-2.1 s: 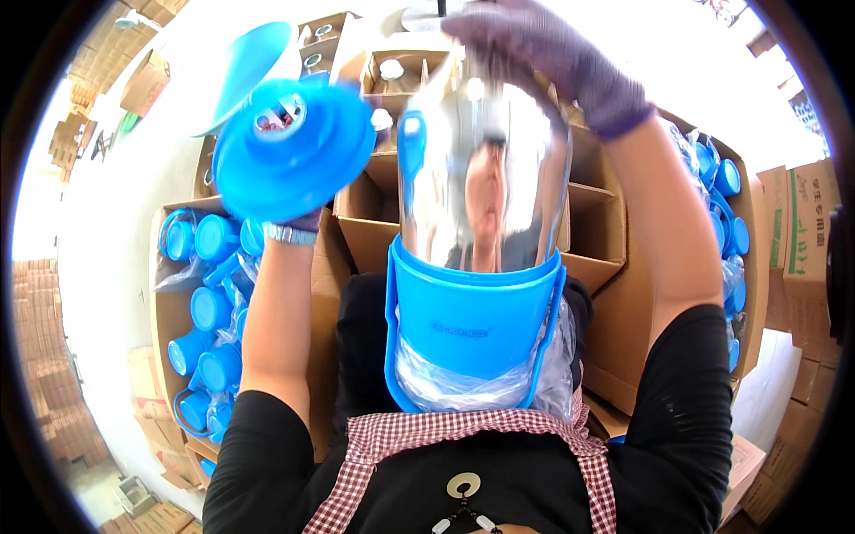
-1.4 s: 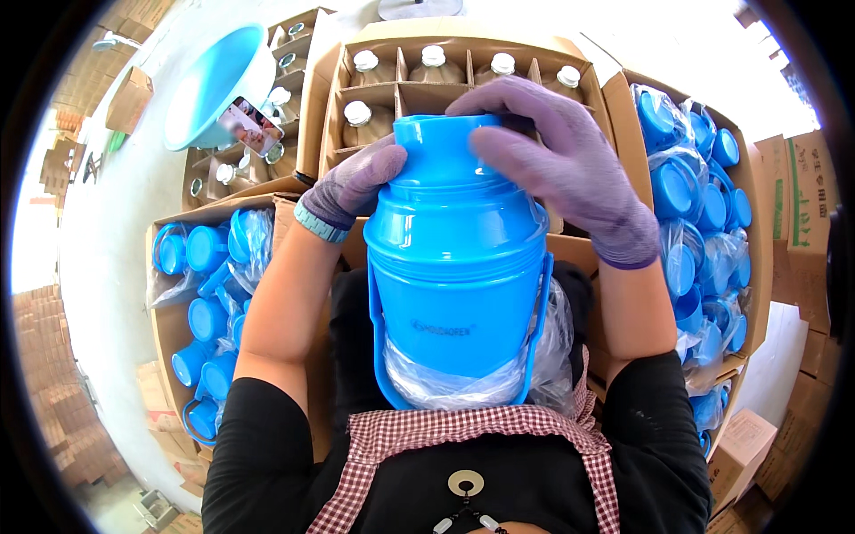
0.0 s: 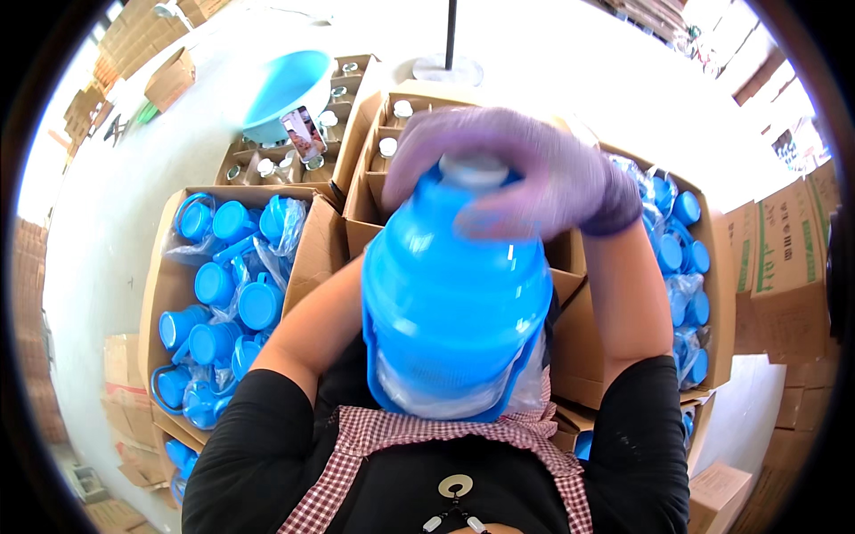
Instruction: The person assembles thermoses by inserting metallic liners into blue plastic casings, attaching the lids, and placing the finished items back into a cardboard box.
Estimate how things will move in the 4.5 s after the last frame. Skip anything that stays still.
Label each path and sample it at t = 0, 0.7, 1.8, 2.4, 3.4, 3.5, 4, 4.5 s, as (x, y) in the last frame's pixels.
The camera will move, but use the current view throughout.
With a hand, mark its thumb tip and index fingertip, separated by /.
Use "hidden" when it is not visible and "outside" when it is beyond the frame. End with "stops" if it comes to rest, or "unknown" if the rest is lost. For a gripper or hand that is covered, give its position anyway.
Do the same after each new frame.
blue thermos casing in plastic wrap: (452, 354) (466, 450) (423, 442) (478, 400) (457, 447) (440, 418) (382, 351) (382, 335)
blue thermos shoulder lid: (461, 240) (551, 417) (472, 467) (543, 333) (535, 446) (519, 348) (187, 261) (181, 225)
silver thermos liner: (473, 171) hidden hidden hidden (582, 374) (557, 314) hidden hidden
left hand: (454, 193)/(491, 208) (446, 426)/(459, 341) (401, 438)/(448, 333) (451, 433)/(444, 328) (418, 443)/(431, 327) (376, 417)/(385, 312) (219, 322)/(263, 268) (192, 364)/(232, 286)
right hand: (452, 239)/(400, 201) (536, 422)/(534, 379) (520, 479)/(510, 452) (539, 285)/(542, 240) (523, 441)/(590, 319) (589, 474)/(712, 372) (488, 425)/(495, 436) (465, 356)/(449, 323)

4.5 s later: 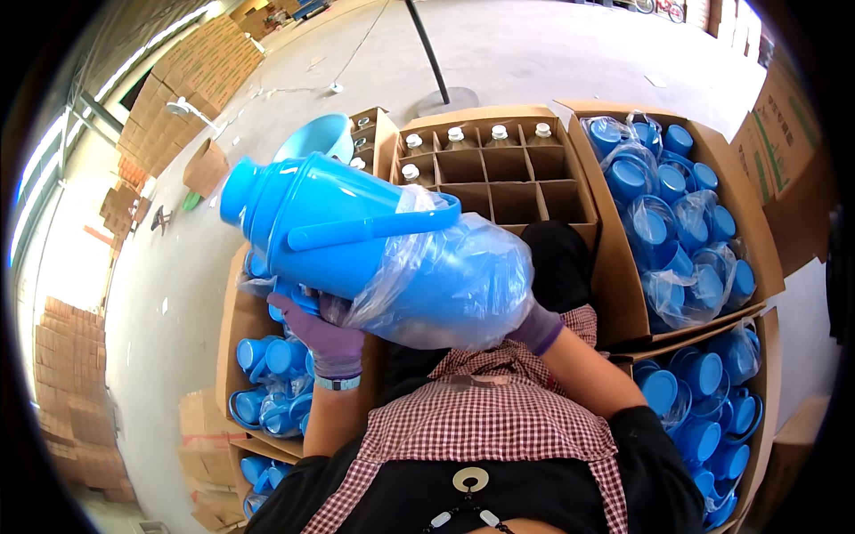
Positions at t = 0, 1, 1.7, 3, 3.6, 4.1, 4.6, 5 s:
blue thermos casing in plastic wrap: (407, 260) (367, 274) (488, 338) (251, 356) (224, 312) (241, 306) (247, 301) (258, 303)
blue thermos shoulder lid: (267, 203) (277, 188) (564, 336) (217, 365) (196, 306) (217, 329) (229, 301) (252, 308)
silver thermos liner: hidden hidden (602, 349) hidden (182, 302) (205, 339) (218, 298) (254, 311)
left hand: (270, 294)/(301, 255) (251, 307)/(305, 264) (440, 352)/(444, 304) (249, 397)/(259, 369) (249, 290)/(231, 304) (248, 284)/(249, 297) (271, 277)/(265, 286) (261, 268)/(267, 270)
right hand: (485, 283)/(467, 260) (529, 236)/(517, 231) (589, 287)/(573, 258) (206, 405)/(184, 385) (406, 285)/(388, 267) (411, 301)/(398, 286) (398, 295)/(389, 283) (404, 291)/(395, 281)

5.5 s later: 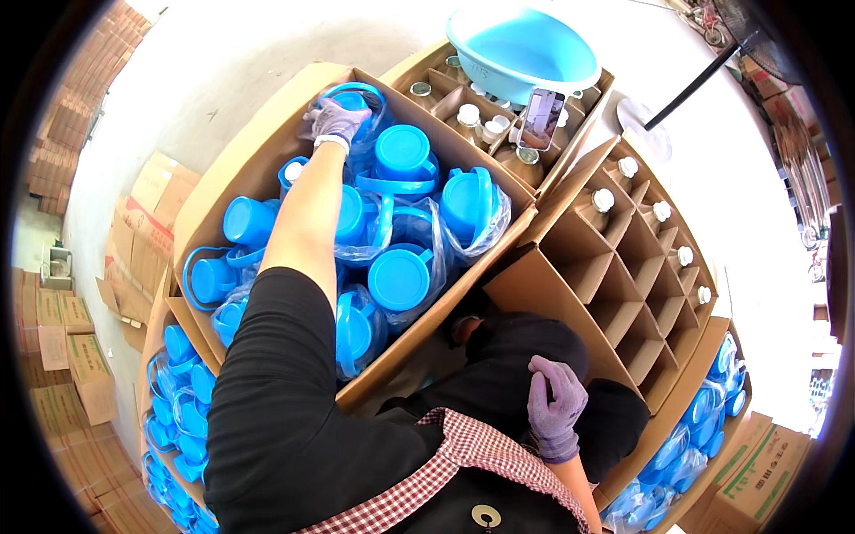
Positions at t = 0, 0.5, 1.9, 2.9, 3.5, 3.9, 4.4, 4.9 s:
blue thermos casing in plastic wrap: (358, 138) (358, 138) (337, 144) (607, 476) (560, 471) (587, 457) (584, 416) (602, 422)
blue thermos shoulder lid: hidden (357, 120) (330, 114) (701, 473) (655, 422) (680, 408) (649, 342) (683, 362)
blue cup cap: (347, 107) (300, 161) (292, 167) stops
left hand: (378, 110)/(334, 97) (309, 168)/(285, 157) (303, 89)/(295, 86) (514, 500)/(515, 475) (686, 441)/(686, 393) (681, 378)/(673, 377) (624, 415)/(654, 385) (650, 376)/(658, 345)
right hand: (544, 373)/(540, 362) (545, 377)/(541, 364) (529, 385)/(529, 372) (679, 504)/(692, 484) (588, 497)/(605, 469) (623, 465)/(675, 443) (678, 389)/(665, 372) (681, 431)/(686, 375)

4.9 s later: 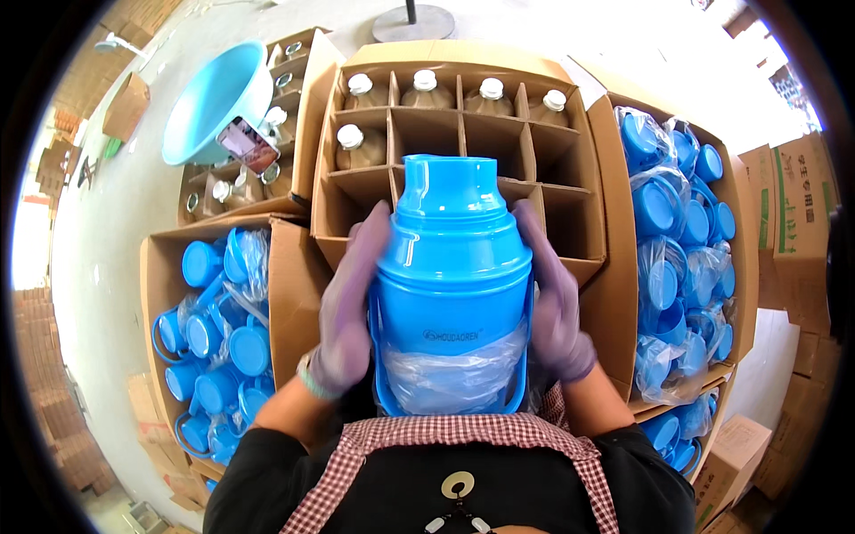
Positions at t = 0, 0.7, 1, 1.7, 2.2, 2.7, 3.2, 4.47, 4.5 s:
blue thermos shoulder lid: (452, 220) (451, 217) (454, 216) (394, 145) (348, 120) (254, 261) (419, 105) (450, 235) (452, 234)
silver thermos liner: (550, 109) (550, 109) (550, 109) (560, 107) (654, 37) (463, 127) (452, 244) (448, 166) (450, 166)
left hand: (359, 300)/(397, 238) (366, 288)/(360, 223) (394, 280)/(406, 250) (329, 140)/(376, 117) (281, 80)/(386, 46) (240, 225)/(341, 169) (352, 88)/(414, 63) (420, 199)/(437, 182) (422, 200)/(436, 184)
right hand: (544, 300)/(520, 214) (535, 254)/(518, 213) (545, 244)/(521, 209) (548, 112)/(563, 92) unknown

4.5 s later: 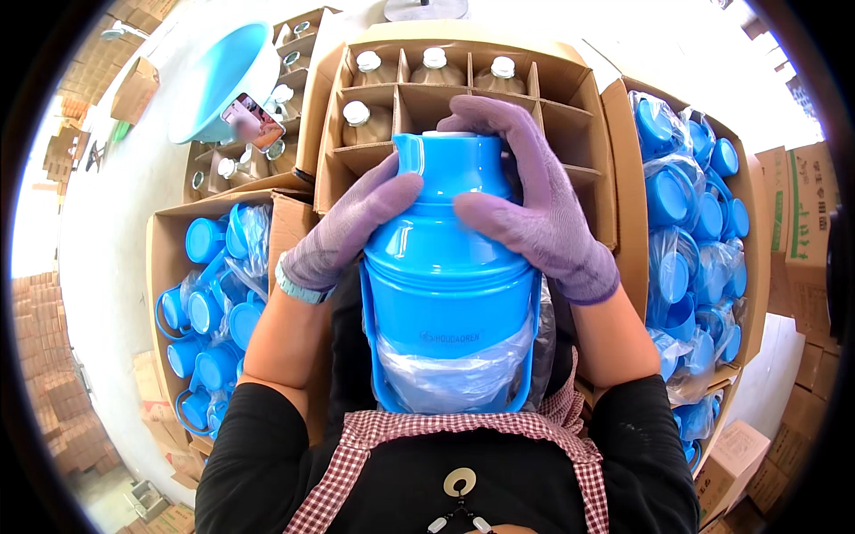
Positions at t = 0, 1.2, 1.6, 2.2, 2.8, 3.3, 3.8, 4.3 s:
blue thermos casing in plastic wrap: (452, 347) (475, 336) (462, 331) (457, 346) (489, 447) (474, 493) (450, 509) (429, 501)
blue thermos shoulder lid: (452, 207) (461, 206) (456, 195) (461, 178) (574, 486) (554, 533) outside outside
left hand: (418, 168)/(440, 156) (458, 328)/(437, 266) (388, 212)/(403, 192) (434, 184)/(465, 198) (474, 503)/(395, 410) outside/(425, 458) outside/(418, 488) outside/(391, 480)
right hand: (452, 217)/(463, 100) (532, 215)/(516, 222) (528, 294)/(526, 241) (383, 349)/(337, 288) (608, 462)/(609, 445) outside/(529, 514) outside outside

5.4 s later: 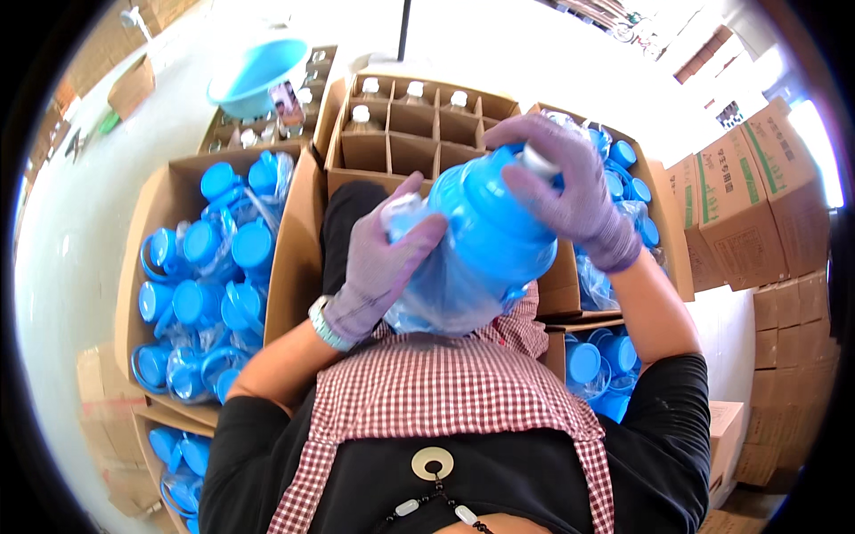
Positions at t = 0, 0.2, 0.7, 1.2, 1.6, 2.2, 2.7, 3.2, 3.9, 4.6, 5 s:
blue thermos casing in plastic wrap: (448, 274) (401, 300) (392, 224) (398, 239) (399, 216) (375, 216) (339, 249) (115, 175) (185, 214) (192, 200) (192, 200)
blue thermos shoulder lid: (505, 207) (474, 285) (222, 148) (238, 186) (225, 161) (222, 176) (374, 112) (131, 123) (177, 197) (189, 189) (189, 189)
silver thermos liner: (540, 160) (492, 288) hidden hidden hidden hidden (381, 25) (133, 97) (171, 188) hidden hidden
blue cup cap: (220, 182) (220, 182) (220, 182) (220, 182) (220, 182) (220, 182) (220, 182) (220, 182) (220, 182) (180, 158) (176, 190)
left hand: (440, 227)/(419, 187) (385, 300)/(381, 222) (210, 245)/(242, 203) (245, 262)/(275, 225) (224, 250)/(254, 209) (228, 256)/(267, 213) (196, 246)/(201, 175) (114, 183)/(94, 184) (148, 233)/(159, 227) (193, 153)/(167, 153) (179, 179)/(162, 182)
right hand: (502, 187)/(496, 143) (484, 365)/(524, 164) (501, 251)/(498, 241) (496, 265)/(508, 248) (489, 228)/(474, 213) (465, 223)/(439, 217) (472, 218)/(465, 194) (164, 118)/(136, 101) (235, 251)/(208, 244) (352, 233)/(333, 223) (351, 234)/(334, 226)

